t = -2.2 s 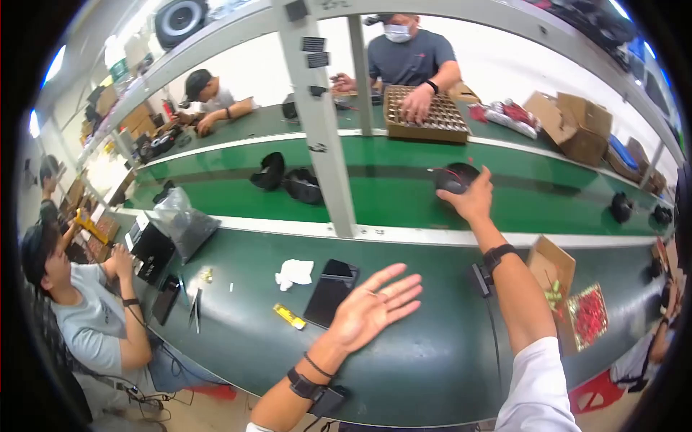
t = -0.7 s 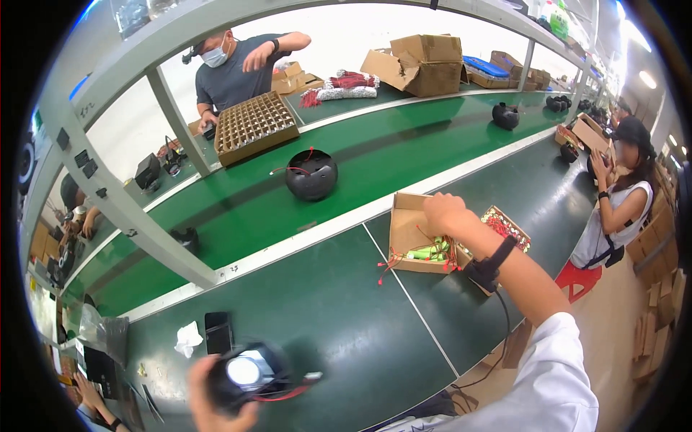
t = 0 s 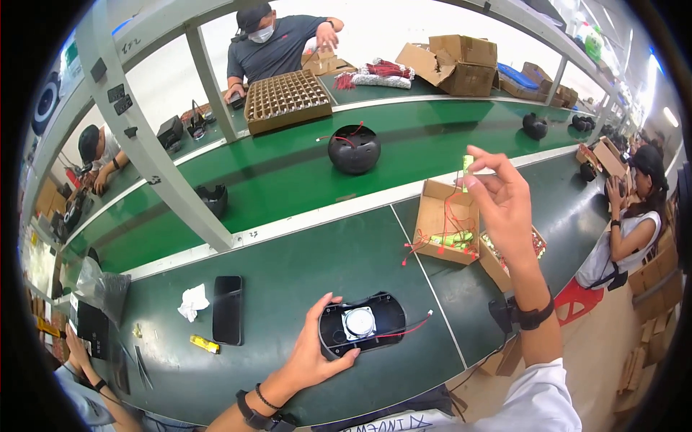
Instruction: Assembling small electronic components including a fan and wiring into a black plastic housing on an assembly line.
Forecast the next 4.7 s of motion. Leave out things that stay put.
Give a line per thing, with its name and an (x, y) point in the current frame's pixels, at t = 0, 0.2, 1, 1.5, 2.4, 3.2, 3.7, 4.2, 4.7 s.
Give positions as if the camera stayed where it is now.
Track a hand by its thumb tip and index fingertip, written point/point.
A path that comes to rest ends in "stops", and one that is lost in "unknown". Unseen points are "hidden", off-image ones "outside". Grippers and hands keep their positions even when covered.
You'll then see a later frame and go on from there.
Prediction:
black housing half with speaker: (362, 324) (359, 321) (342, 315) (323, 332) (325, 331) (326, 326) (329, 328) (331, 326) (342, 321)
green battery with red wire: (467, 171) (445, 222) (344, 338) (324, 339) (320, 337) (323, 331) (324, 332) (327, 331) (334, 322)
left hand: (358, 354)/(329, 294) (360, 351)/(328, 291) (359, 355)/(327, 292) (343, 372)/(299, 300) (309, 343)/(302, 341) (326, 350)/(322, 348) (325, 353)/(326, 349) (333, 357)/(329, 352) (345, 332)/(328, 286)
right hand: (469, 181)/(472, 163) (445, 240)/(443, 211) (357, 344)/(350, 334) (350, 357)/(323, 304) (349, 350)/(329, 305) (346, 346)/(334, 298) (344, 349)/(336, 296) (338, 342)/(336, 294) (346, 335)/(353, 286)

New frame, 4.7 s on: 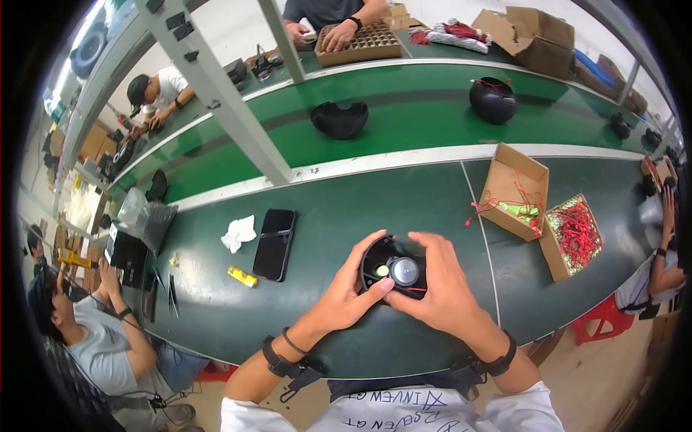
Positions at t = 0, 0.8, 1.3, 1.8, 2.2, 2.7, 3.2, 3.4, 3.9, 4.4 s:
black housing half with speaker: (394, 270) (369, 259) (358, 251) (361, 250) (368, 267) (389, 286) (389, 304) (390, 304) (382, 271) (386, 252)
black housing cover half: (339, 119) (339, 119) (339, 119) (339, 119) (374, 158) (423, 245) (419, 228) (418, 223) (422, 258) (424, 253)
green battery with red wire: (383, 271) (357, 279) (327, 250) (337, 220) hidden hidden hidden hidden hidden hidden
left hand: (392, 284)/(384, 232) (382, 283)/(327, 235) (330, 250)/(312, 236) (337, 222)/(333, 205) (359, 234)/(352, 210) (402, 249)/(402, 221) (399, 255)/(405, 231) (391, 250)/(404, 231) (373, 224)/(391, 216) (344, 218)/(385, 216)
right hand: (392, 288)/(410, 236) (411, 283)/(410, 276) (366, 306)/(363, 296) (389, 131)/(408, 98) (420, 172)/(426, 159) (408, 240)/(411, 216) (417, 247)/(418, 235) (423, 244)/(417, 235) (449, 199)/(429, 216) (394, 304)/(438, 214)

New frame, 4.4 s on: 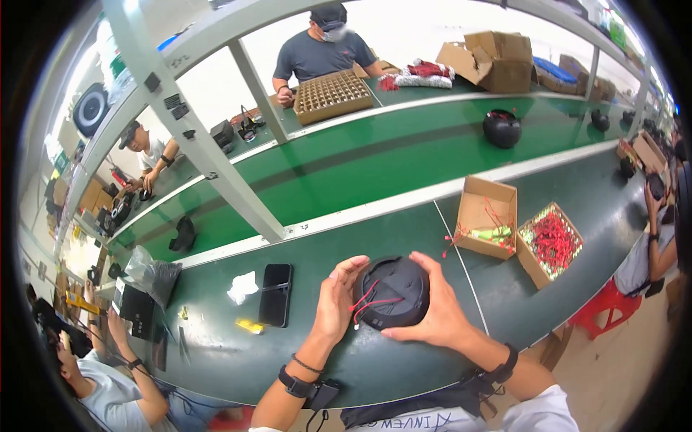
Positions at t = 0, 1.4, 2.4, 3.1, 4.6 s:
black housing half with speaker: (378, 294) (369, 155) stops
black housing cover half: (409, 289) (390, 153) stops
black housing half with speaker: hidden (157, 204) (186, 233) (371, 335) (392, 299)
left hand: (334, 268)/(370, 262) (204, 225)/(204, 227) (180, 250)/(181, 248) (366, 368)/(366, 312) (390, 331)/(363, 274)
right hand: (387, 336)/(416, 254) (339, 306)/(347, 256) (334, 291)/(337, 258) (478, 237)/(466, 231) (488, 204)/(487, 191)

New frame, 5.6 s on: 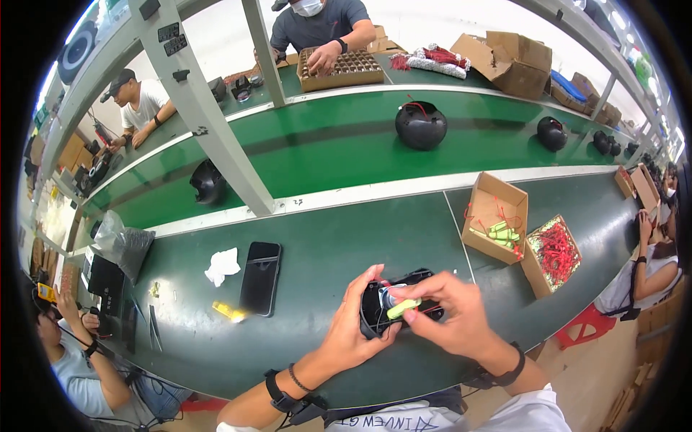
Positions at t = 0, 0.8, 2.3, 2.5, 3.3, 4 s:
black housing half with speaker: (398, 300) (405, 297) (375, 301) (375, 298) (382, 293) (389, 285)
green battery with red wire: (403, 308) (386, 322) (360, 307) (364, 303) (370, 298) (375, 287)
left hand: (398, 330)/(376, 268) (394, 337)/(377, 275) (356, 312)/(345, 311) (367, 318)/(361, 320) (368, 325)/(366, 318) (384, 301)/(366, 251)
right hand: (406, 314)/(407, 291) (393, 343)/(391, 326) (389, 324)/(386, 278) (391, 322)/(390, 275) (380, 314)/(392, 269) (390, 312)/(403, 259)

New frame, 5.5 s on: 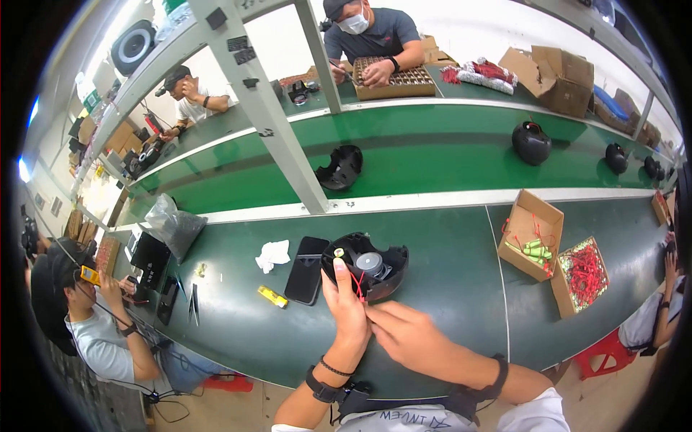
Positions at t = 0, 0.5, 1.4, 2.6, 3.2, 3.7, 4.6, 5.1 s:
black housing half with speaker: (365, 267) (381, 291) (434, 287) (439, 229) (446, 254) (433, 285) (440, 287) (457, 295)
black housing cover half: (341, 167) (344, 170) (472, 275) (450, 213) (470, 235) (459, 300) (470, 260) (444, 267)
green battery with red wire: (338, 253) (379, 264) hidden hidden hidden hidden hidden hidden
left hand: (336, 262)/(344, 250) (379, 271)/(368, 254) (429, 288)/(433, 260) (429, 293)/(440, 266) (429, 276)/(438, 258) (410, 269)/(427, 254) (438, 338)/(401, 244) (459, 331)/(416, 245)
right hand: (383, 325)/(375, 309) (343, 158)/(371, 148) (454, 269)/(455, 253) (457, 282)/(453, 271) (462, 273)/(455, 265) (484, 226)/(481, 223) (473, 320)/(455, 236) (505, 248)/(455, 236)

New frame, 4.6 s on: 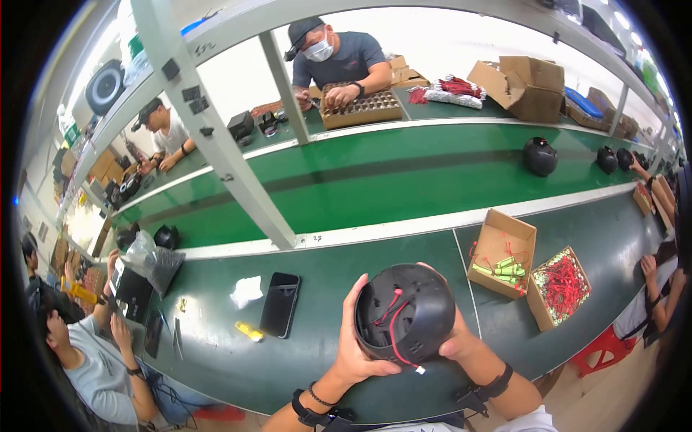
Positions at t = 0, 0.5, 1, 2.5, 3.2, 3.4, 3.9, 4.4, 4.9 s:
black housing half with speaker: (396, 324) (418, 329) (433, 325) (383, 166) stops
black housing cover half: (422, 299) (403, 303) (421, 297) (405, 167) stops
left hand: (403, 369)/(365, 279) (429, 359)/(378, 280) (434, 355)/(389, 280) (363, 286)/(371, 269) (369, 295)/(376, 274) (369, 293)/(376, 273) (374, 299)/(381, 285) (386, 300)/(401, 286) (374, 297)/(383, 275)
right hand: (437, 351)/(419, 267) (471, 276)/(421, 266) (474, 273)/(430, 268) (420, 270)/(415, 270) (419, 270)/(416, 270) (418, 269)/(415, 270) (419, 277)/(415, 269) (422, 284)/(421, 280) (366, 233)/(381, 183)

